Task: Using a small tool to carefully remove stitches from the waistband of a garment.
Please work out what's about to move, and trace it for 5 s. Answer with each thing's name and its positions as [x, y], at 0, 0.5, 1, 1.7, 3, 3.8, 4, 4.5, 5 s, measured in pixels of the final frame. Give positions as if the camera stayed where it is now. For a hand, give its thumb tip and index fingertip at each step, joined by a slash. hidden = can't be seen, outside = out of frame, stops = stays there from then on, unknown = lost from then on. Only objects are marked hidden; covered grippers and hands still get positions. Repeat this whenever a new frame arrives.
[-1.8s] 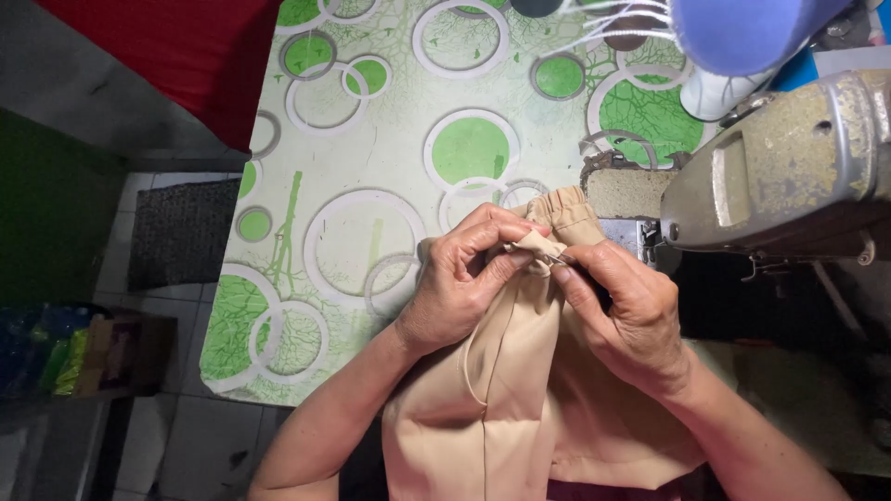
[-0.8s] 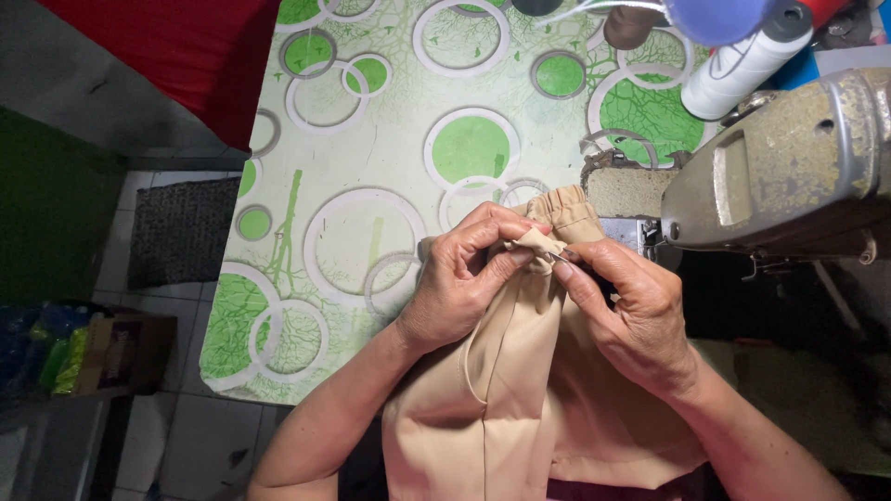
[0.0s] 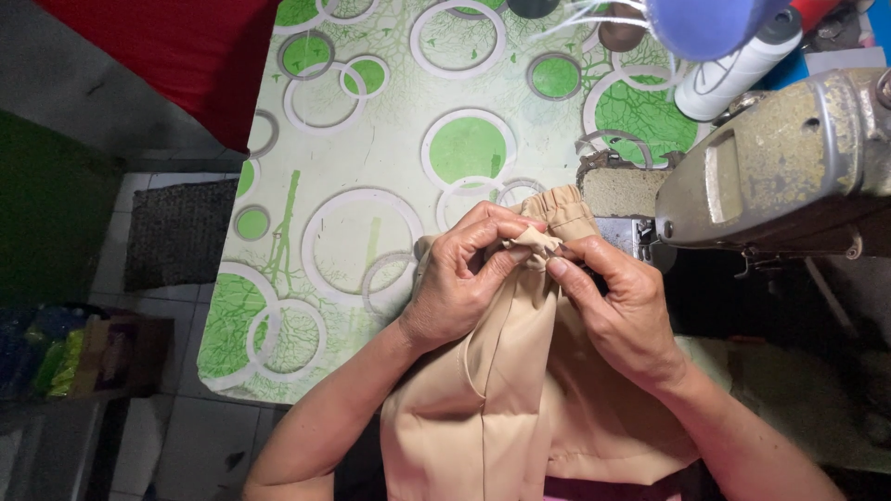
beige shorts with elastic waistband: [535, 354] [535, 352] [536, 351] [534, 351] [533, 357] [532, 355] [535, 356] [528, 366] [524, 368]
blue-handled thread snips: [579, 269] [581, 270] [578, 271] [581, 272] [590, 273] [614, 268] [610, 268] [604, 282] [607, 275]
left hand: [531, 245]/[540, 241] [530, 247]/[540, 241] [531, 245]/[540, 241] [531, 247]/[539, 240] [528, 247]/[540, 244] [537, 260]/[546, 251] [535, 279]/[553, 268] [544, 314]/[552, 296] [532, 302]/[533, 296]
right hand: [558, 258]/[553, 268] [559, 257]/[557, 264] [558, 259]/[555, 257] [559, 259]/[556, 257] [569, 265]/[564, 282] [562, 257]/[571, 231] [560, 273]/[547, 219] [559, 312]/[555, 279] [568, 299]/[573, 292]

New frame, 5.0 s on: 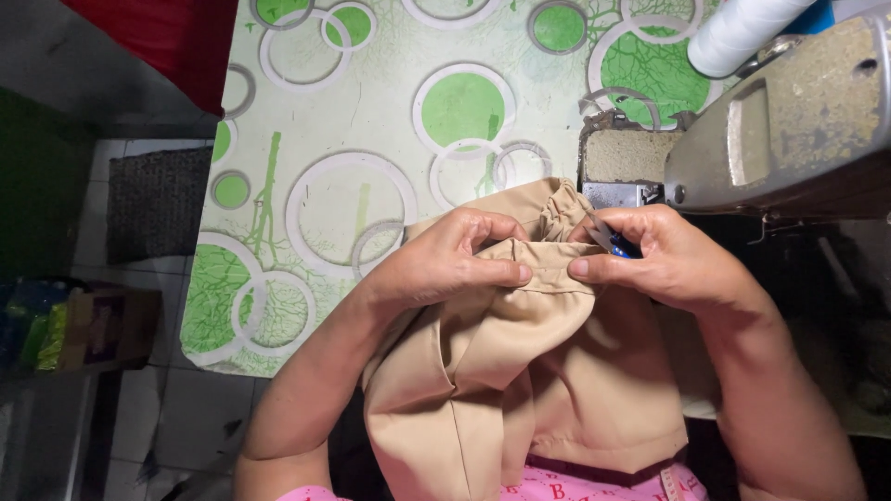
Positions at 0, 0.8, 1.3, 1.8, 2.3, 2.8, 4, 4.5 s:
beige shorts with elastic waistband: [523, 341] [523, 339] [530, 352] [535, 363] stops
blue-handled thread snips: [613, 244] [613, 255] [604, 292] [651, 282] [586, 292] [587, 290] [583, 291] [585, 284]
left hand: [534, 272]/[535, 266] [539, 268]/[540, 256] [534, 293]/[533, 305] [538, 292]/[521, 323] [543, 298]/[533, 313] [553, 310]/[535, 316] [556, 314]/[534, 317] [547, 301]/[539, 313]
right hand: [570, 269]/[576, 262] [570, 270]/[573, 253] [584, 275]/[574, 275] [593, 299]/[599, 236] [567, 298]/[570, 290] [570, 296]/[565, 286] [564, 294]/[569, 294] [565, 284]/[565, 304]

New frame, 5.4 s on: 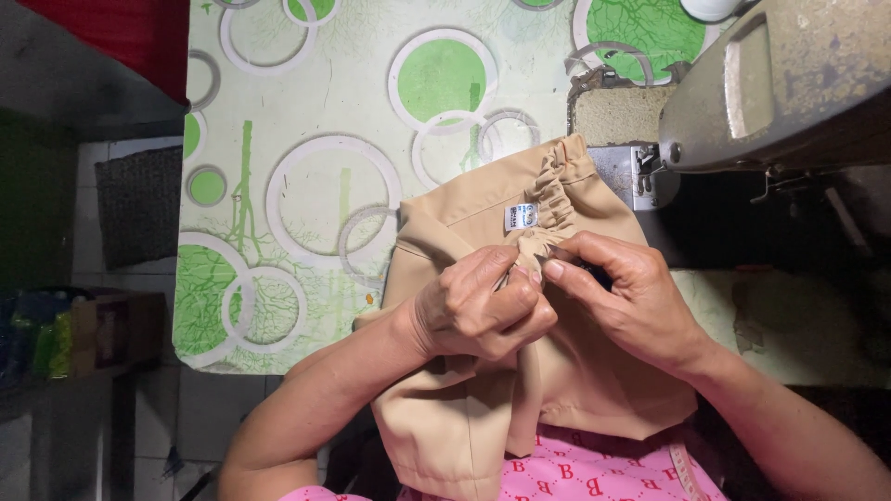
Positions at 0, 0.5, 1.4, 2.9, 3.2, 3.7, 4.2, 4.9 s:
right hand: [547, 261]/[550, 275] [556, 253]/[548, 264] [558, 269]/[550, 273] [552, 272]/[559, 287] [554, 276]/[558, 278] [556, 275]/[582, 288] [549, 266]/[559, 294] [546, 264]/[546, 253]

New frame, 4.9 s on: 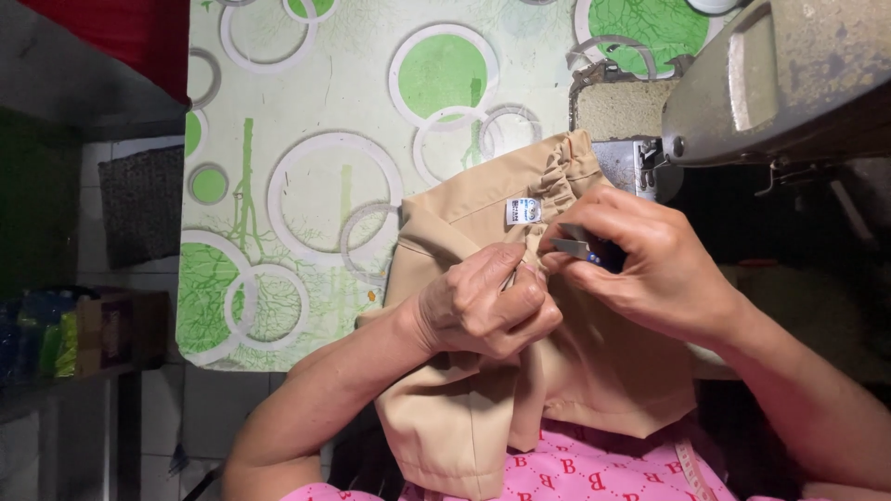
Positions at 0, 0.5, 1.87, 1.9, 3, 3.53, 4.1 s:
beige shorts with elastic waistband: [530, 348] [529, 347] [520, 321] [520, 321] [521, 317] [526, 302] [527, 301]
blue-handled thread snips: [585, 252] [567, 250] [610, 174] [608, 173] [560, 233] [558, 224] [558, 222]
left hand: [539, 270]/[523, 298] [538, 266]/[523, 298] [498, 237]/[506, 230] [497, 236]/[507, 229] [500, 218]/[505, 210] stops
right hand: [549, 258]/[549, 246] [560, 245]/[567, 229] [557, 191]/[566, 174] [553, 193]/[566, 176] [538, 244]/[531, 241] [538, 236]/[534, 225] [538, 236]/[532, 225]

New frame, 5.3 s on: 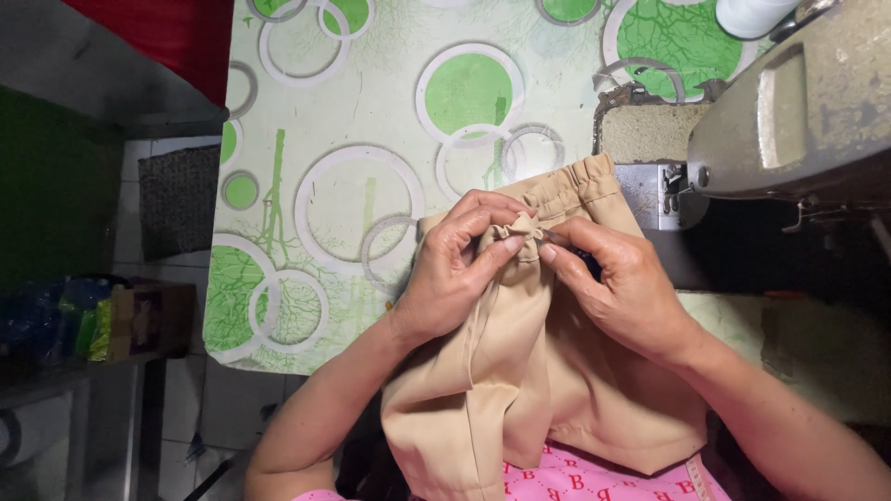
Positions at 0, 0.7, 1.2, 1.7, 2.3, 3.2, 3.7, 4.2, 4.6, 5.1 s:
blue-handled thread snips: [568, 246] [569, 249] [569, 247] [571, 250] [568, 252] [570, 251] [569, 253] [578, 281] [595, 270] [619, 253]
right hand: [548, 251]/[543, 253] [548, 244]/[544, 246] [545, 245]/[543, 253] [547, 244]/[546, 245] [544, 245]/[539, 244] [550, 243]/[544, 242] [545, 246]/[542, 246] [557, 256]/[547, 253] [556, 257]/[544, 257] [560, 248]/[567, 211]

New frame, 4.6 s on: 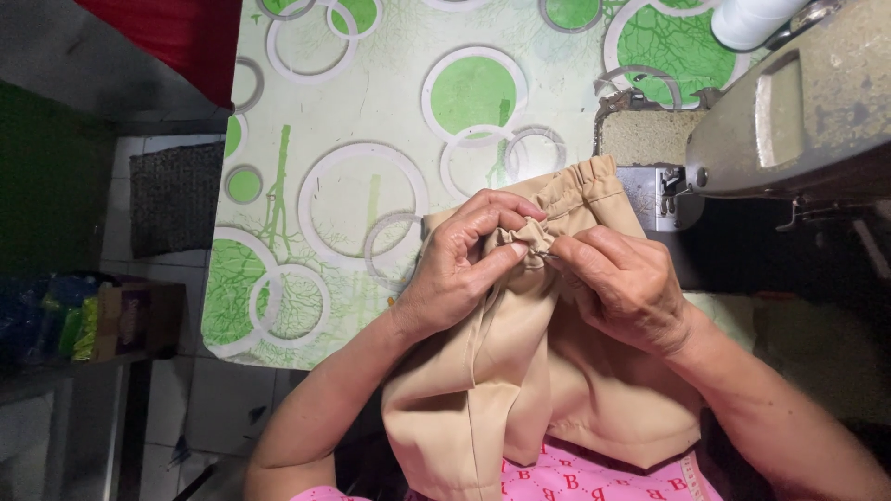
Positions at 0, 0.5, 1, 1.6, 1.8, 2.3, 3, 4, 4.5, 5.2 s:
blue-handled thread snips: [600, 265] [624, 249] [625, 217] [625, 213] [621, 217] [621, 219] [629, 215] [628, 212] [632, 203] [627, 209]
left hand: [529, 245]/[533, 242] [518, 235]/[526, 232] [528, 272]/[528, 255] [517, 256]/[529, 258] [517, 261]/[527, 260] [515, 265]/[528, 261] [521, 267]/[524, 266] [535, 266]/[542, 264] [512, 240]/[512, 259] [508, 259]/[516, 264]
right hand: [562, 253]/[551, 253] [567, 244]/[575, 207] [582, 236]/[599, 230] [585, 227]/[603, 229] [579, 235]/[596, 232] [579, 238]/[597, 236] [585, 231]/[603, 228] [584, 222]/[594, 221] [590, 217]/[599, 218] [585, 223]/[593, 224]

